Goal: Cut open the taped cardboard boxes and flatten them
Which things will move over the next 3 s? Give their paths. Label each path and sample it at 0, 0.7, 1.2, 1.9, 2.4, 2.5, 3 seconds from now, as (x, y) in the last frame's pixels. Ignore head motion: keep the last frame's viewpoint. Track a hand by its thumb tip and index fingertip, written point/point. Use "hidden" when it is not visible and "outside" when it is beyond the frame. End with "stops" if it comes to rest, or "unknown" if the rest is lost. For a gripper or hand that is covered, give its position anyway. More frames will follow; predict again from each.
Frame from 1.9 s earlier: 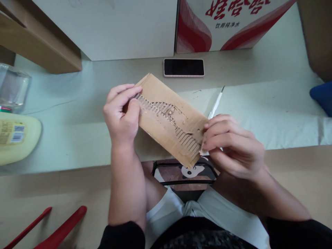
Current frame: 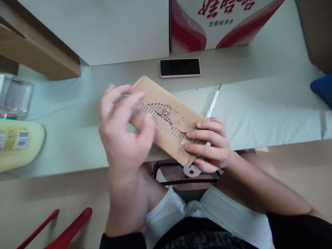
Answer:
small brown cardboard box: (166, 120) (170, 111) (168, 115) (168, 118) stops
white utility knife: (212, 106) (212, 106) (222, 97) (268, 97) (252, 161) (249, 162) (239, 171)
left hand: (147, 117)/(151, 95) (185, 141)/(185, 120) (186, 142)/(185, 119) (186, 142)/(185, 118) (187, 142)/(186, 119) (185, 141)/(187, 119) (183, 138)/(185, 118)
right hand: (194, 161)/(185, 151) (214, 112)/(210, 105) (219, 110)/(217, 105) (239, 127)/(268, 113) (251, 162)/(236, 166) (256, 166)/(238, 170) (236, 176)/(222, 175)

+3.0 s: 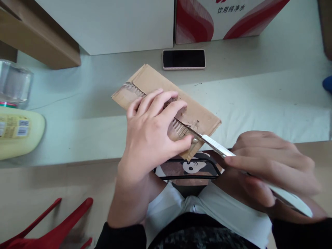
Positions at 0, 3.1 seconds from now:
white utility knife: (244, 165) (272, 149)
left hand: (184, 131)/(187, 111) (179, 136)/(184, 149)
right hand: (239, 171)/(224, 169) outside/(283, 163)

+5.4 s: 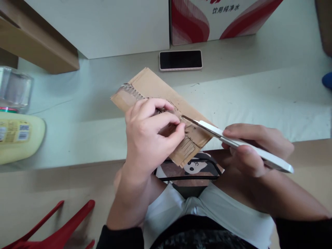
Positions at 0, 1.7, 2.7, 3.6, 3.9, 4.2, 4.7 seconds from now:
white utility knife: (236, 143) (235, 134) hidden (240, 110) stops
left hand: (178, 120)/(177, 126) (172, 122)/(173, 130) (175, 126)/(176, 134) (181, 127)/(185, 137) (198, 180)/(213, 194) (201, 183)/(205, 196) (205, 192)/(199, 203)
right hand: (233, 146)/(219, 139) (236, 133)/(220, 131) unknown

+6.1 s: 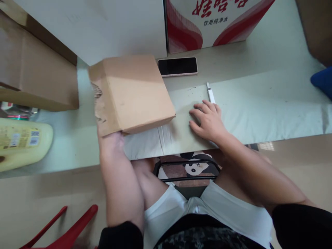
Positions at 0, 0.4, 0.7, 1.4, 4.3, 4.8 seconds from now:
small brown cardboard box: hidden (139, 94) (142, 92) (162, 93) (159, 100) (164, 98)
right hand: (190, 121)/(188, 114) (177, 120)/(177, 103) (181, 116)/(176, 102) (199, 107)/(194, 87) (198, 104)/(191, 93) (203, 111)/(185, 95)

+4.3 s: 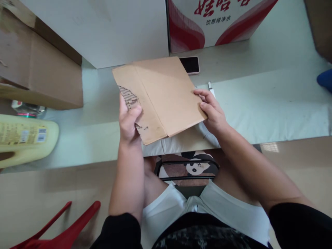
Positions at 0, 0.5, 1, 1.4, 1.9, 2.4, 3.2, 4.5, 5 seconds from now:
small brown cardboard box: (160, 99) (165, 97) (166, 107) (167, 112) (170, 113) (186, 118) (179, 119) stops
white utility knife: (212, 92) (212, 92) (212, 92) (212, 92) (212, 103) (206, 107) (191, 118) (190, 117) (195, 119)
left hand: (139, 106)/(134, 85) (143, 99)/(149, 98) unknown
right hand: (199, 103)/(192, 93) (204, 110)/(186, 95) (196, 127)/(185, 124) (202, 115)/(189, 115) (211, 104)/(208, 94) unknown

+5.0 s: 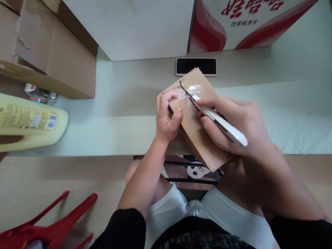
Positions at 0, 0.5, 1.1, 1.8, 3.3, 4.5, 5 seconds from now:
small brown cardboard box: (197, 120) (198, 120) (197, 120) (198, 119) (195, 131) (172, 112) (195, 89)
white utility knife: (219, 121) (221, 122) (215, 121) (228, 126) (300, 90) (245, 101) (245, 101)
left hand: (181, 112)/(177, 97) (182, 113)/(177, 97) (181, 112)/(177, 98) (182, 113)/(178, 98) (149, 97)/(154, 109) unknown
right hand: (203, 120)/(194, 107) (205, 120)/(196, 110) (204, 119)/(195, 107) (212, 122)/(204, 114) (273, 102)/(269, 65) (219, 139)/(200, 110) (204, 136)/(200, 126)

